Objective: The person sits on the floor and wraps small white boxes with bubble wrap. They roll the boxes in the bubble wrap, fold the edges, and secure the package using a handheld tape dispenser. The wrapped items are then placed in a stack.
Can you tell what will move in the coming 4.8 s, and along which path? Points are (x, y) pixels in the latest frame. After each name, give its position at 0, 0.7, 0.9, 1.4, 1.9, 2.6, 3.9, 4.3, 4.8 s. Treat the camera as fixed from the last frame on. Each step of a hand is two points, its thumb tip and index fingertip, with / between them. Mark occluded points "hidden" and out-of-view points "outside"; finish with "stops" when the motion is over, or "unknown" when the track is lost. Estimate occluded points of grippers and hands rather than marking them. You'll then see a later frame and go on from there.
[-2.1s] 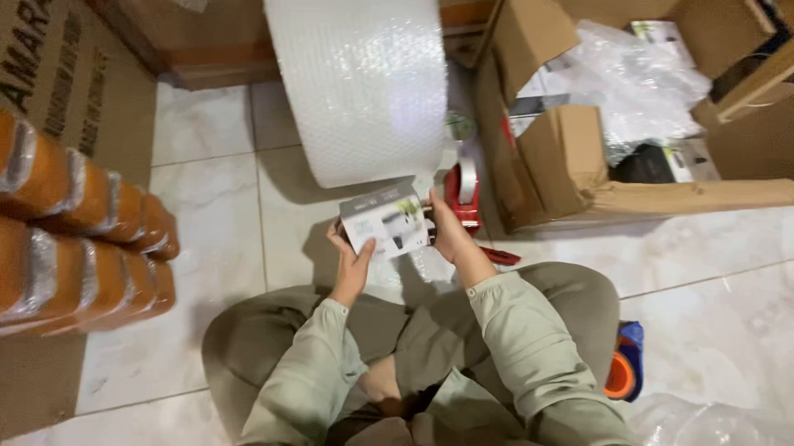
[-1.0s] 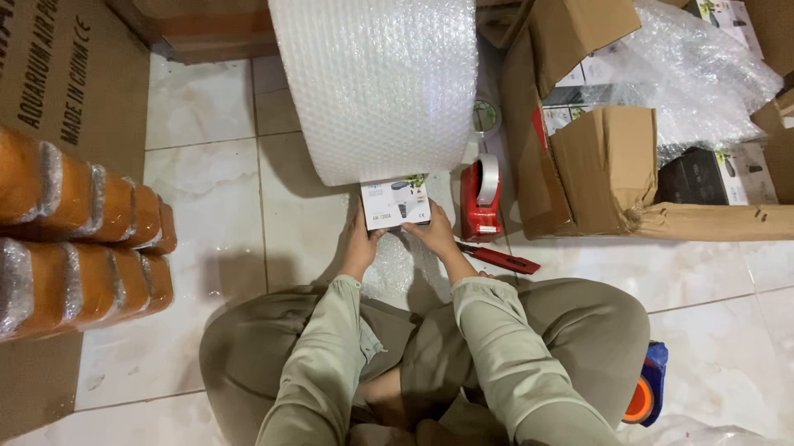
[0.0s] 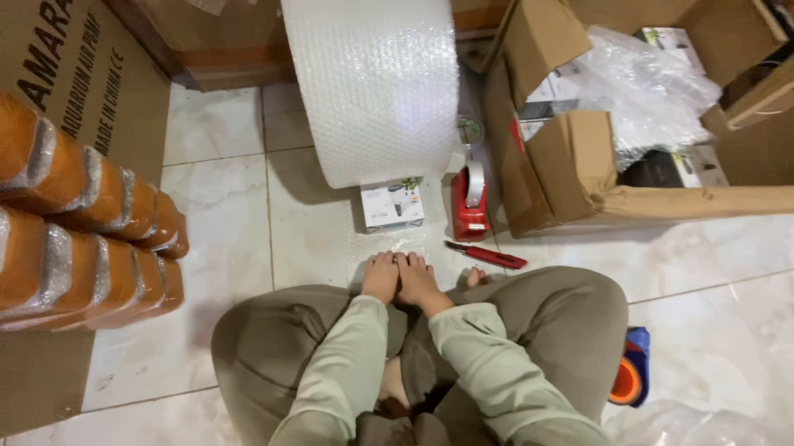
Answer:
small white product box: (392, 206) (392, 206) (392, 206) (392, 206) (392, 206) (401, 255) stops
large bubble wrap roll: (375, 89) (375, 89) (375, 89) (384, 109) (383, 120) stops
bubble wrap sheet: (397, 248) (403, 274) (400, 295) (404, 299) (402, 305) (396, 298) stops
left hand: (393, 274)/(394, 267) (396, 292)/(399, 299) (405, 312)/(405, 321) (414, 327)/(412, 339) (412, 329)/(406, 340) (415, 334)/(410, 340) (415, 335)/(412, 337) (414, 335)/(409, 339) (415, 328)/(412, 334)
right hand: (402, 293)/(396, 257) (425, 285)/(422, 291) (435, 314)/(433, 314) (390, 175)/(376, 128) (384, 238)/(361, 182) (410, 278)/(381, 229) (413, 283)/(382, 237) (414, 284)/(382, 238) (408, 286)/(388, 242)

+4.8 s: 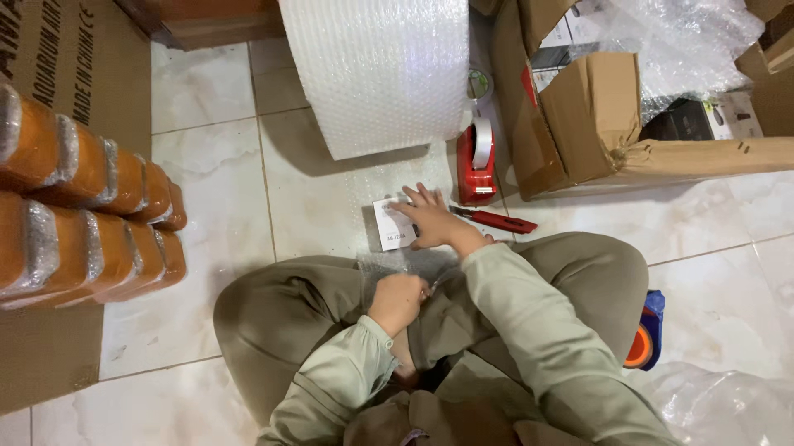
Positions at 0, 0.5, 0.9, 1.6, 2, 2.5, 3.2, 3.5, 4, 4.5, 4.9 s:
small white product box: (406, 222) (409, 219) (409, 219) (402, 209) (403, 204) stops
bubble wrap sheet: (402, 264) (406, 220) (407, 219) (403, 257) (406, 256) (403, 247) (406, 249) (411, 264) (407, 219) stops
left hand: (421, 295)/(417, 301) (392, 207)/(393, 205) (389, 204)/(389, 204) (424, 308)/(418, 310) (423, 313)/(419, 311) (417, 282)/(415, 286) (413, 291)/(411, 293) (406, 283)/(407, 286) (379, 196)/(387, 192) (383, 192)/(383, 198) (383, 194)/(383, 199)
right hand: (413, 252)/(391, 208) (424, 209)/(423, 201) (424, 204)/(425, 198) (418, 235)/(379, 195) (418, 231)/(380, 190) (444, 271)/(407, 237) (439, 282)/(436, 282) (437, 282)/(438, 280) (424, 196)/(420, 198) (421, 196)/(429, 193) (418, 190)/(436, 190)

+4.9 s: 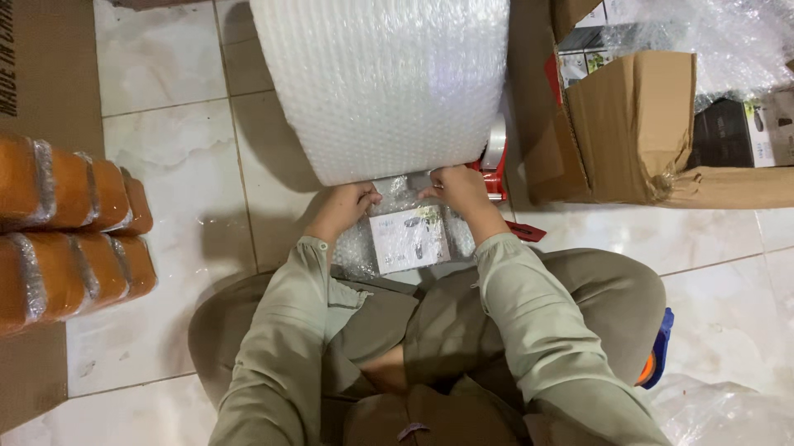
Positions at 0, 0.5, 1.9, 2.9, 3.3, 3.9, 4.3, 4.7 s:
small white product box: (409, 239) (409, 239) (419, 265) (406, 245) (406, 244) (404, 247) (401, 233) (405, 231)
left hand: (379, 198)/(378, 202) (382, 207)/(383, 206) (400, 217)/(400, 216) (389, 212)/(387, 216) (389, 204)/(387, 205) (386, 210)/(385, 205) (382, 203)/(373, 170) (379, 199)/(381, 177)
right hand: (418, 194)/(438, 193) (419, 203)/(440, 199) (403, 263)/(404, 216) (400, 289)/(378, 220) (399, 289)/(373, 219) (409, 275)/(384, 215) (412, 265)/(380, 206) (406, 251)/(382, 204)

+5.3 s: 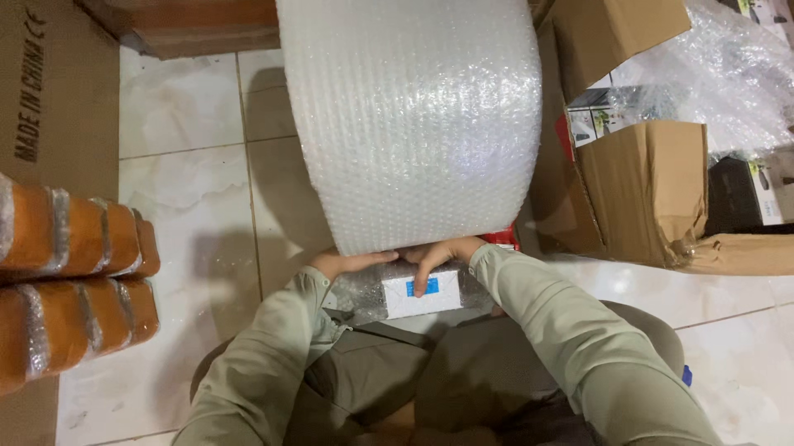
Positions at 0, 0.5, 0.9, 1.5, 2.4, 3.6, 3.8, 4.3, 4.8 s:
small white product box: (421, 290) (420, 289) (419, 279) (414, 259) (407, 234) (412, 294) (408, 279) (404, 263) (400, 267)
large bubble wrap roll: (409, 124) (409, 124) (409, 124) (409, 124) (409, 124) (406, 141) (406, 106) stops
bubble wrap sheet: (409, 290) (407, 289) (408, 281) (405, 265) (403, 235) (406, 295) (403, 280) (398, 264) (395, 269)
left hand: (399, 252)/(396, 251) (400, 267)/(390, 267) (398, 257)/(391, 261) (405, 239)/(399, 243) (387, 202)/(373, 199) (385, 262)/(387, 251) (394, 239)/(390, 210) (386, 238)/(393, 224) (388, 245)/(384, 227)
right hand: (407, 303)/(383, 252) (416, 298)/(394, 251) (411, 275)/(401, 253) (387, 283)/(403, 246) (381, 216)/(387, 198) (405, 335)/(398, 281) (392, 320)/(395, 257) (391, 283)/(393, 229) (397, 288)/(389, 239)

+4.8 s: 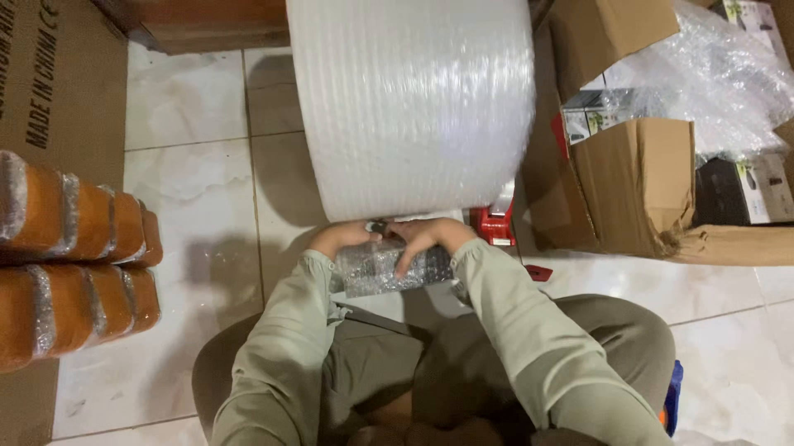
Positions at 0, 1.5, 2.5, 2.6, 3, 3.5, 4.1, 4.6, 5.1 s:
small white product box: (399, 263) (404, 283) (413, 293) (412, 296) (419, 292) (407, 268) stops
large bubble wrap roll: (411, 107) (411, 125) (394, 102) stops
bubble wrap sheet: (395, 264) (391, 281) (410, 286) (409, 289) (414, 289) (401, 265) stops
red utility knife: (535, 273) (535, 273) (535, 273) (535, 273) (535, 273) (535, 273) (535, 273) (521, 273) (481, 247)
left hand: (389, 241)/(385, 224) (418, 303)/(413, 249) (404, 315)/(400, 272) (406, 321)/(398, 276) (405, 307)/(410, 264) (398, 249)/(399, 236) (397, 248)/(396, 241) (403, 242)/(401, 242) (396, 232)/(396, 229)
right hand: (396, 281)/(390, 235) (413, 275)/(400, 248) (422, 311)/(407, 255) (418, 320)/(407, 258) (411, 308)/(408, 283) (384, 262)/(393, 239) (391, 269)/(396, 234) (492, 271)/(490, 252) (486, 262)/(484, 250)

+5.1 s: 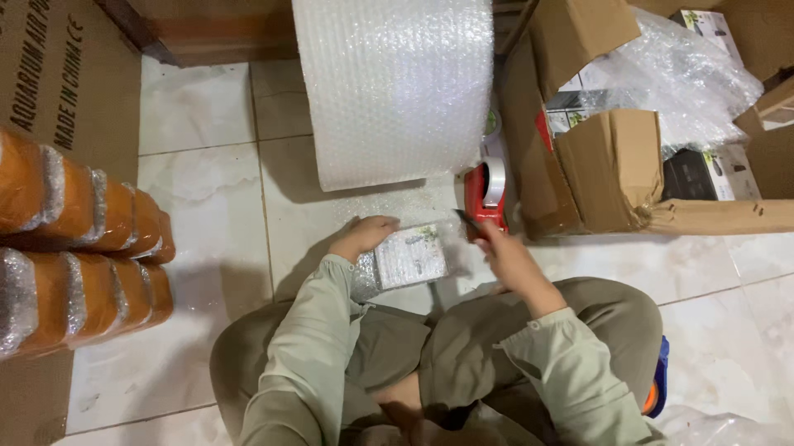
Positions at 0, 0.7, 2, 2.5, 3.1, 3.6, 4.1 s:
small white product box: (411, 256) (403, 257) (409, 259) (405, 264) (409, 280) (413, 249) (409, 260)
bubble wrap sheet: (407, 256) (389, 255) (407, 259) (407, 262) (414, 274) (414, 245) (407, 262)
red utility knife: (478, 228) (389, 190) (513, 256) stops
left hand: (397, 223)/(396, 224) (345, 217)/(350, 199) (377, 237)/(385, 226) (386, 225)/(392, 215) (403, 243)/(401, 243) (402, 243)/(405, 243) (409, 280)/(414, 277)
right hand: (482, 246)/(480, 236) (378, 195)/(371, 198) (406, 260)/(399, 239) (412, 293)/(386, 239) (415, 312)/(398, 255) (407, 267)/(400, 259) (435, 272)/(425, 270)

